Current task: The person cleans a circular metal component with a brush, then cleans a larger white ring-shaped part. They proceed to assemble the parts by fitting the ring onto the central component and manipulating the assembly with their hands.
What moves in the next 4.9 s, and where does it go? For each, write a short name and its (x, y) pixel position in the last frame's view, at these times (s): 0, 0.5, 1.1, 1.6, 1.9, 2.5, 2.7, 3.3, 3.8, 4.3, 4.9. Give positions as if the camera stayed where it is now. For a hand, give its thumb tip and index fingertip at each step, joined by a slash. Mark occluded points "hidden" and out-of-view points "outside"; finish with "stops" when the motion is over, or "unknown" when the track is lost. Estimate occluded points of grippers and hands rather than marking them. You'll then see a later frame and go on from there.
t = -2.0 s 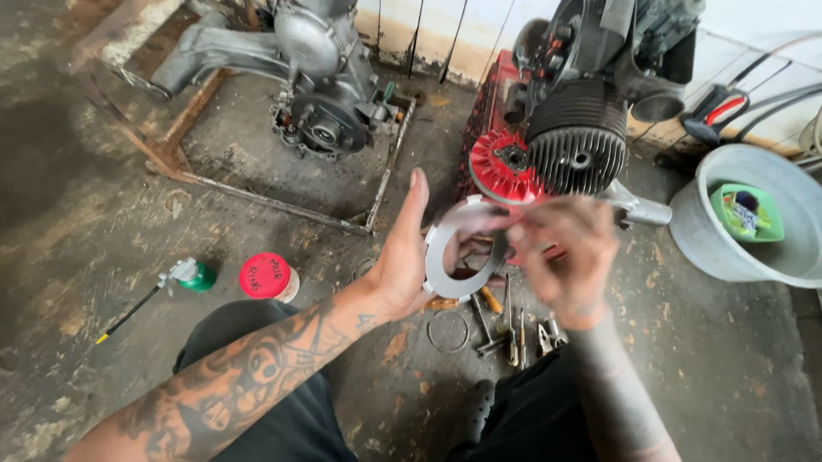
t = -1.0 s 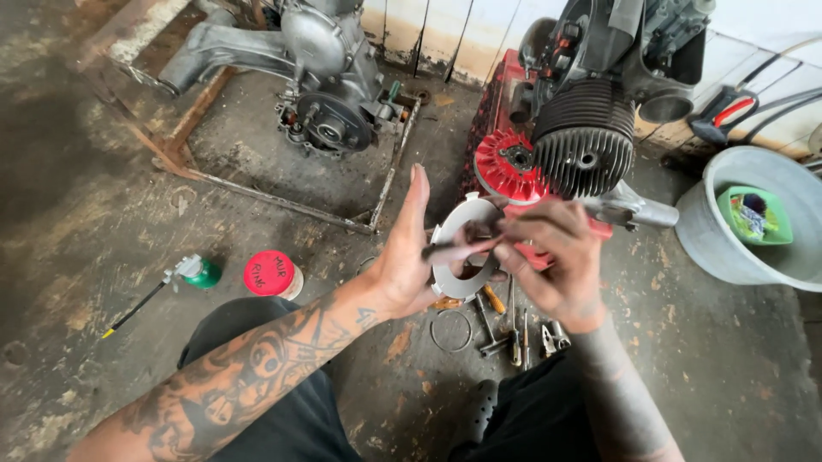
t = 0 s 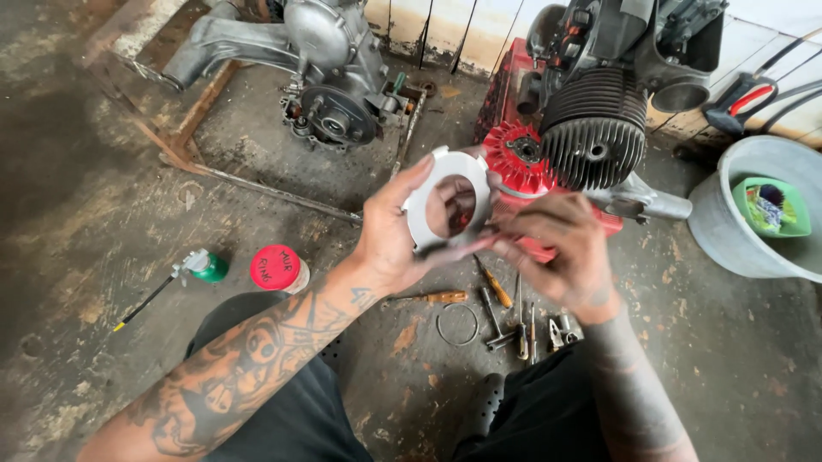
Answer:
tabbed metal clutch plate ring: (448, 203) (423, 182) (435, 189) (447, 211) (455, 226) (464, 243) (464, 243) (458, 231) (439, 201) (414, 185) (425, 193)
pink-red toothbrush: (503, 237) (522, 232) (546, 206) (545, 206) (564, 198) (524, 208) (534, 204) (503, 224) (495, 227) (514, 221) (528, 224)
left hand: (432, 150)/(474, 158) (378, 152)/(443, 121) (391, 156)/(461, 127) (407, 171)/(462, 172) (427, 184)/(474, 185) (424, 179)/(490, 200) (425, 175)/(494, 197) (400, 157)/(497, 176) (374, 136)/(470, 149) (321, 134)/(428, 123) (389, 160)/(441, 139)
right hand: (494, 248)/(504, 236) (508, 239)/(515, 225) (549, 207)/(554, 186) (545, 206)/(555, 199) (555, 200)/(566, 193) (530, 207)/(540, 196) (531, 206)/(538, 200) (495, 228)/(505, 213) (487, 235)/(494, 220) (502, 228)/(508, 219) (525, 221)/(529, 215)

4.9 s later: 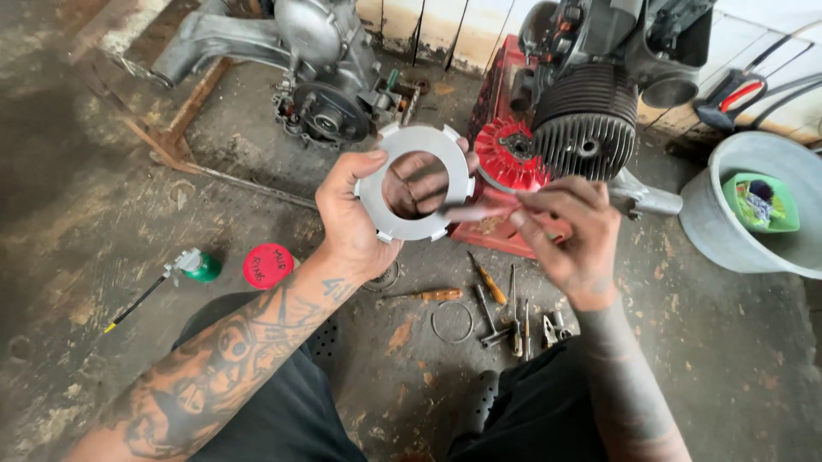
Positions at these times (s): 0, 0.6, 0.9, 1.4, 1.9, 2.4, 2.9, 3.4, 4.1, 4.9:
tabbed metal clutch plate ring: (415, 184) (436, 197) (445, 203) (455, 193) (459, 200) (449, 176) (448, 184) (453, 199) (464, 229) (459, 210)
pink-red toothbrush: (521, 212) (543, 186) (554, 155) (528, 167) (547, 210) (538, 206) (534, 204) (541, 188) (523, 191) (512, 198)
left hand: (377, 150)/(429, 128) (405, 166)/(444, 153) (416, 168)/(447, 153) (430, 159)/(438, 154) (437, 181)/(437, 150) (426, 141)/(441, 115) (430, 145)/(447, 124) (440, 150)/(463, 139) (428, 143)/(485, 174) (434, 154)/(465, 145)
right hand: (518, 210)/(522, 203) (538, 187)/(547, 175) (555, 161)/(560, 161) (503, 195)/(509, 194) (505, 223)/(508, 201) (511, 211)/(519, 213) (509, 202)/(526, 189) (517, 190)/(530, 178) (500, 193)/(514, 160) (496, 196)/(506, 162)

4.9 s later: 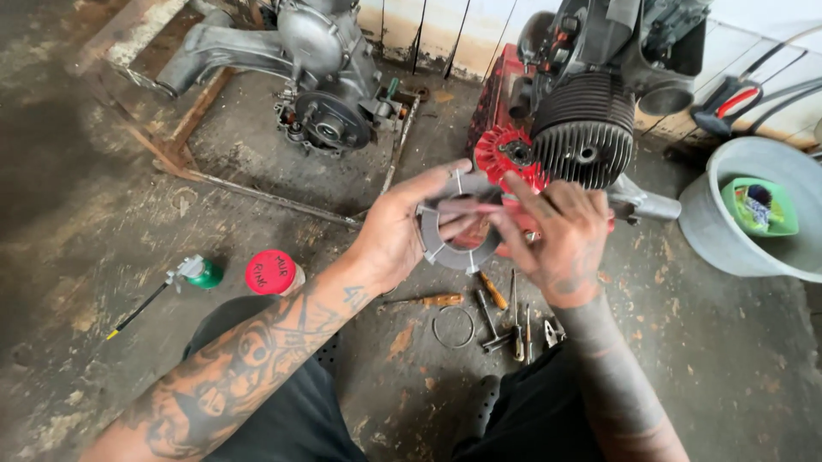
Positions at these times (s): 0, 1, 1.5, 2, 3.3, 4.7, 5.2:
tabbed metal clutch plate ring: (462, 222) (430, 166) (424, 163) (435, 175) (456, 206) (462, 214) (453, 207)
pink-red toothbrush: (514, 210) (490, 224) (517, 220) (535, 208) (540, 195) (508, 205) (518, 200)
left hand: (439, 167)/(468, 158) (390, 144)/(402, 110) (378, 141)/(391, 105) (394, 145)/(412, 108) (436, 170)/(459, 139) (406, 164)/(470, 150) (427, 197)/(449, 147)
right hand: (499, 209)/(509, 176) (473, 226)/(485, 192) (494, 222)/(507, 189) (519, 203)/(529, 172) (525, 188)/(535, 164) (488, 200)/(499, 178) (503, 196)/(518, 180)

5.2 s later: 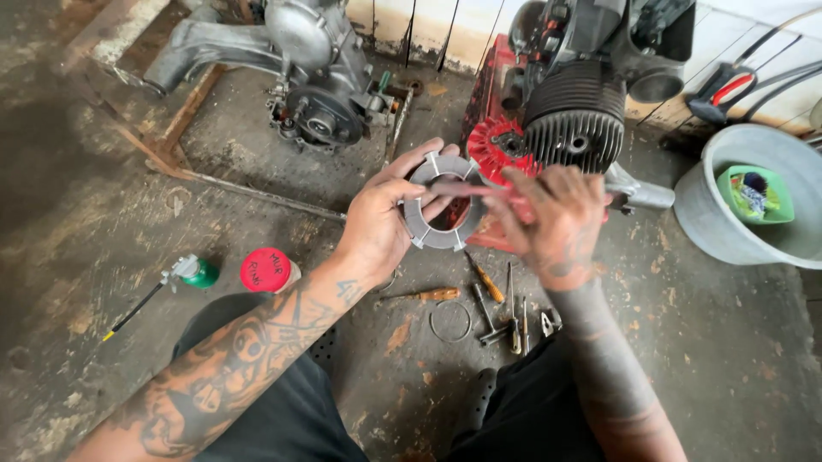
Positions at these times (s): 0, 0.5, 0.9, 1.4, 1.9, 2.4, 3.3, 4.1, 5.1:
tabbed metal clutch plate ring: (443, 203) (427, 182) (401, 160) (426, 175) (466, 204) (444, 200) (605, 171) (425, 287) (391, 296)
pink-red toothbrush: (509, 194) (489, 211) (511, 205) (554, 179) (543, 196) (524, 224) (687, 224) (464, 272) (419, 283)
left hand: (417, 193)/(438, 142) (397, 173)/(409, 121) (365, 155)/(369, 98) (390, 175)/(405, 115) (442, 196)/(458, 152) (415, 150)/(436, 174) (321, 142)/(330, 119) (312, 291)/(320, 284) (369, 296)/(369, 291)
right hand: (494, 190)/(508, 174) (475, 207)/(483, 192) (499, 205)/(504, 189) (543, 179)/(550, 173) (500, 209)/(492, 201) (475, 220)/(479, 202) (647, 197)/(650, 195) (448, 292)/(451, 288) (408, 295)/(411, 293)

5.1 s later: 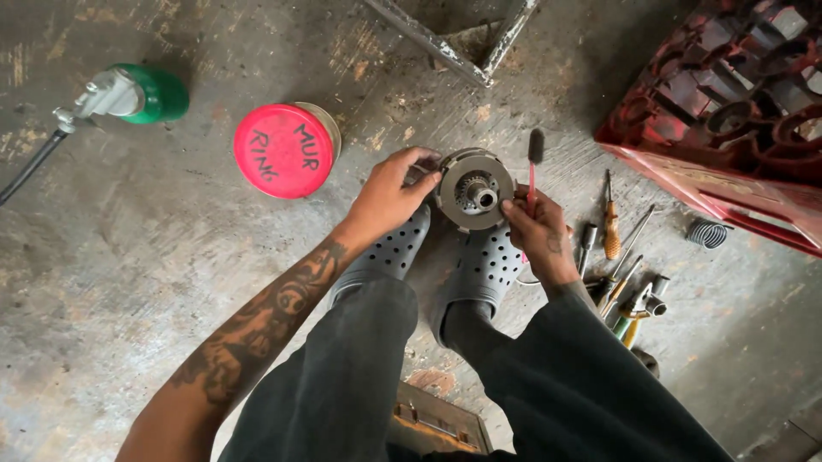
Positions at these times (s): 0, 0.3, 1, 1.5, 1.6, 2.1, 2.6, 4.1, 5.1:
pink-red toothbrush: (532, 190) (526, 192) (519, 193) (511, 186) (508, 185) (506, 184) (509, 179) (550, 175) (554, 166)
left hand: (439, 179)/(439, 161) (442, 179)/(441, 161) (436, 174)/(438, 163) (440, 175)/(439, 160) (441, 181)/(438, 159) (439, 182)/(436, 158) (439, 180)/(437, 157) (450, 174)/(451, 144) (471, 163)/(472, 153)
right hand: (504, 202)/(508, 197) (500, 204)/(504, 200) (495, 205)/(512, 184) (491, 198)/(506, 180) (492, 199)/(505, 179) (495, 198)/(503, 179) (494, 190)/(503, 176) (540, 183)/(545, 174) (476, 180)/(481, 185)

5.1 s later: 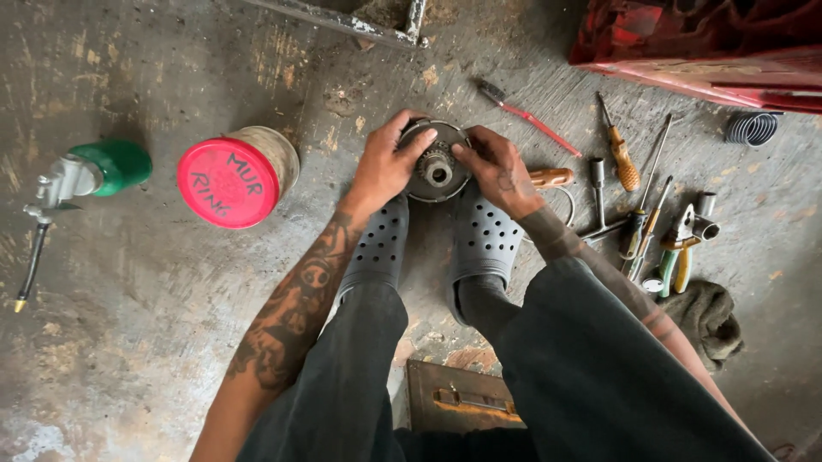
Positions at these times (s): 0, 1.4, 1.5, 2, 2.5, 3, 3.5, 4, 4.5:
thin wire retaining ring: (543, 213) (545, 216) (545, 211) (602, 195) (469, 172) (447, 166) (447, 155) stops
left hand: (434, 136)/(435, 124) (403, 133)/(397, 103) (400, 133)/(393, 104) (394, 144)/(387, 110) (400, 141)/(398, 129) (407, 155)/(405, 141) (406, 154)/(401, 136) (410, 148)/(400, 123) (412, 143)/(403, 119)
right hand: (451, 150)/(461, 154) (568, 204)/(576, 197) (576, 208)/(585, 199) (662, 210)/(655, 164) (525, 187)/(522, 154) (495, 176)/(493, 152) (499, 160)/(494, 136) (496, 160)/(492, 135) (493, 164)/(492, 142)

